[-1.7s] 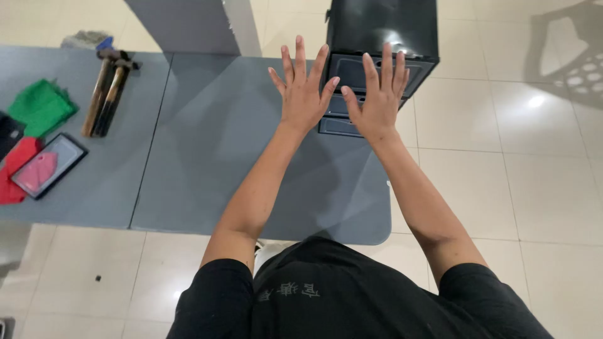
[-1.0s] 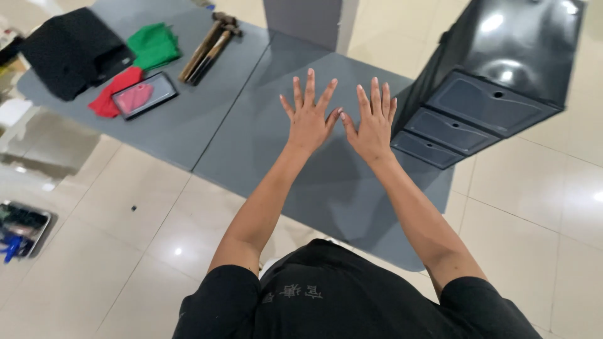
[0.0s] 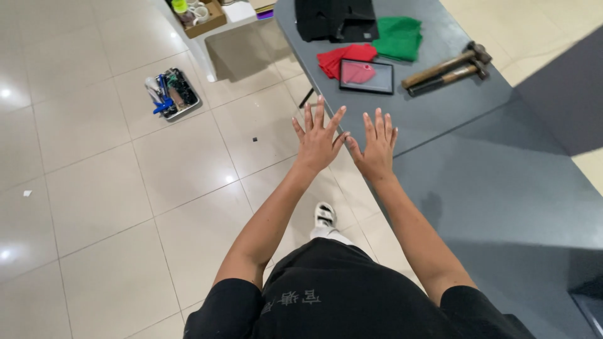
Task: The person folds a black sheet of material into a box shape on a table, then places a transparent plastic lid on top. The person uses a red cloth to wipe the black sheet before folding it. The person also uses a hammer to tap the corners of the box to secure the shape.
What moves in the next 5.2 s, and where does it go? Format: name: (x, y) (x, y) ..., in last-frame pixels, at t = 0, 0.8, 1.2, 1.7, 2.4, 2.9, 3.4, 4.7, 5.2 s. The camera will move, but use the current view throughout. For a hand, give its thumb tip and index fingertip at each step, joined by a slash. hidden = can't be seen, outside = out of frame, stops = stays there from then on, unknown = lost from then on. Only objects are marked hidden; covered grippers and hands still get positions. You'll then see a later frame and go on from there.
black plastic folding box sheet: (335, 17) (335, 17) (335, 17) (335, 17) (323, 31) (325, 31) (323, 31) (328, 48) (332, 47)
red cloth: (345, 62) (345, 62) (345, 62) (343, 67) outside (342, 4) outside outside (317, 26)
left hand: (348, 134)/(344, 107) (301, 38)/(303, 18) (291, 23)/(294, 4) (289, 25)/(295, 15) (288, 42)/(295, 42) (289, 31)/(299, 26) (287, 32)/(298, 25) (290, 8)/(292, 3) (298, 16)/(297, 19)
right hand: (348, 138)/(366, 114) (300, 37)/(317, 19) (301, 38)/(322, 26) (330, 74)/(338, 69) (322, 6)/outside (334, 11)/(349, 6) (326, 0)/outside (289, 12)/(296, 2) (316, 38)/(325, 31)

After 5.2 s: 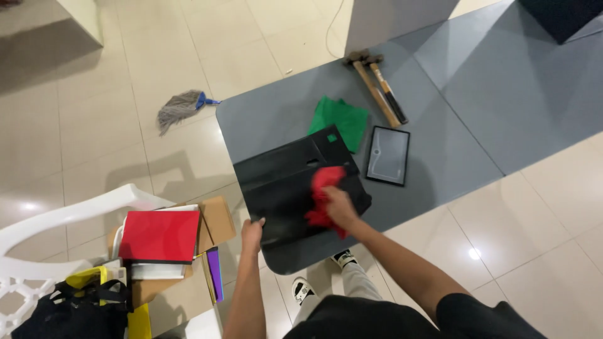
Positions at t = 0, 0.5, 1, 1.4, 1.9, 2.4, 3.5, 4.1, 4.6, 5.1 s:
black plastic folding box sheet: (298, 186) (291, 148) (335, 139) (327, 159) (305, 167) (276, 157) (333, 135) (298, 183) (297, 182) (306, 196)
red cloth: (326, 196) (370, 180) (443, 150) (399, 149) (292, 168) (363, 139) (370, 240) stops
left hand: (264, 216)/(261, 219) (279, 170)/(282, 160) (286, 178)/(258, 159) (279, 190)/(274, 175) (271, 201)/(264, 186) (247, 198)/(234, 184) (324, 190)/(300, 163) (232, 182)/(231, 176) (248, 173)/(223, 135) (270, 160)/(282, 155)
right hand: (328, 201)/(322, 189) (354, 172)/(339, 153) (394, 96)/(394, 93) (374, 104)/(386, 101) (280, 179)/(269, 157) (364, 132)/(371, 129) (333, 152)/(324, 145) (355, 156)/(331, 124) (334, 163)/(313, 141) (319, 169)/(303, 140)

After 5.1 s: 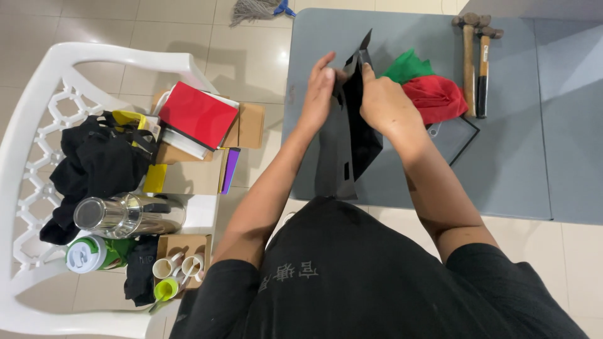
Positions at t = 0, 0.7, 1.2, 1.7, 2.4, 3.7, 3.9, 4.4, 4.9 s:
black plastic folding box sheet: (349, 124) (310, 118) (322, 102) (344, 104) (352, 103) (361, 98) (358, 101) (346, 102) (355, 102)
left hand: (330, 72)/(342, 74) (253, 50)/(274, 71) (252, 45)/(273, 67) (293, 36)/(295, 60) (360, 120)/(351, 109) (362, 127)/(361, 113) (363, 138)/(364, 122) (359, 142)/(362, 126) (354, 125)/(349, 113)
right hand: (376, 98)/(372, 63) (343, 113)/(346, 90) (369, 139)/(368, 95) (397, 136)/(400, 93) (397, 136)/(396, 93) (393, 123)/(401, 103) (384, 112)/(390, 94) (358, 133)/(350, 119) (392, 96)/(392, 98)

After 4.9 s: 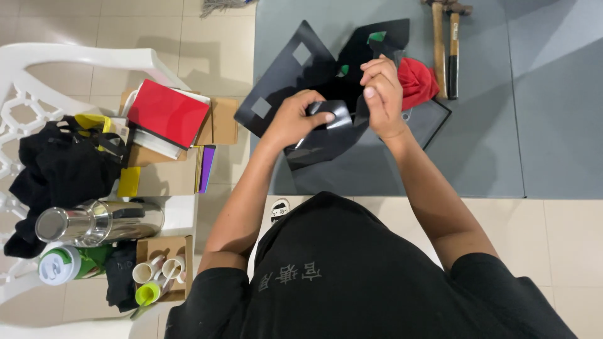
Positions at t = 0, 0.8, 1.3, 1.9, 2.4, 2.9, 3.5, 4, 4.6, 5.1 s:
black plastic folding box sheet: (330, 96) (330, 91) (336, 91) (343, 97) (351, 97) (351, 96) (352, 96) (353, 95) (350, 98) (342, 95)
left hand: (331, 119)/(325, 108) (335, 95)/(334, 85) (336, 97)/(342, 81) (309, 98)/(318, 88) (317, 91)/(325, 83) (322, 110)/(327, 89) (328, 111)/(328, 84) (326, 123)/(329, 85) (325, 115)/(332, 89) (317, 112)/(324, 88)
right hand: (365, 89)/(366, 90) (344, 108)/(339, 101) (341, 121)/(332, 91) (329, 117)/(326, 85) (330, 111)/(327, 76) (339, 98)/(331, 78) (341, 99)/(328, 81) (341, 99)/(331, 83) (401, 95)/(395, 77) (381, 107)/(387, 70)

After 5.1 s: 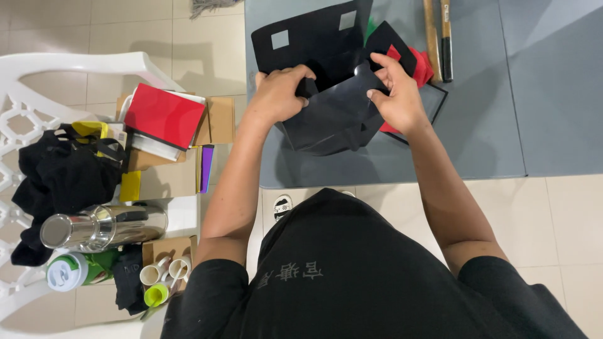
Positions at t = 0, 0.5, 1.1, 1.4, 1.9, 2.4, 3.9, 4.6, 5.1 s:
black plastic folding box sheet: (330, 85) (328, 82) (320, 83) (319, 84) (317, 87) (318, 88) (337, 84) stops
left hand: (306, 104)/(311, 79) (297, 80)/(308, 63) (346, 79)/(341, 68) (341, 76)/(341, 70) (340, 80)/(341, 68) (339, 79)/(342, 70) (354, 81)/(360, 73) (357, 77)/(367, 60) (362, 82)/(374, 66)
right hand: (370, 94)/(373, 56) (367, 90)/(369, 58) (387, 97)/(380, 86) (391, 76)/(383, 65) (384, 74)/(372, 72) (370, 88)/(382, 67) (375, 109)/(374, 89) (384, 92)/(387, 85) (387, 83)/(392, 78)

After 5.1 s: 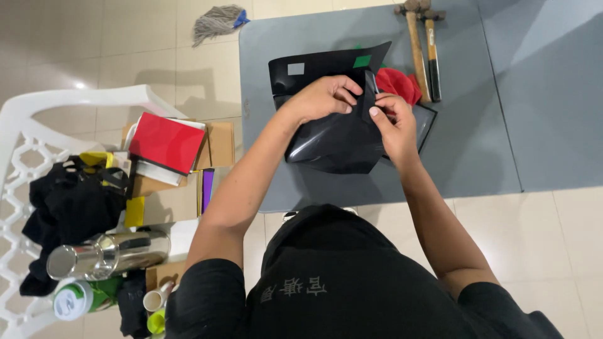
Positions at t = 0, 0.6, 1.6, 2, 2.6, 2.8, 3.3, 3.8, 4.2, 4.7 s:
black plastic folding box sheet: (330, 111) (330, 104) (322, 105) (324, 103) (318, 100) (317, 101) (317, 104) (315, 107) (322, 132) (318, 127)
left hand: (350, 109)/(361, 94) (349, 106)/(358, 95) (351, 108)/(351, 101) (351, 120)/(351, 112) (347, 99)/(345, 96) (345, 94)/(346, 84) (342, 96)/(352, 79) (344, 107)/(353, 85) (322, 99)/(325, 93) (359, 139)/(348, 119)
right hand: (373, 110)/(378, 104) (368, 115)/(371, 109) (370, 104)/(370, 99) (361, 101)/(364, 90) (365, 111)/(363, 103) (356, 116)/(362, 103) (353, 122)/(353, 113) (367, 109)/(372, 99) (368, 110)/(370, 101) (373, 111)/(371, 101)

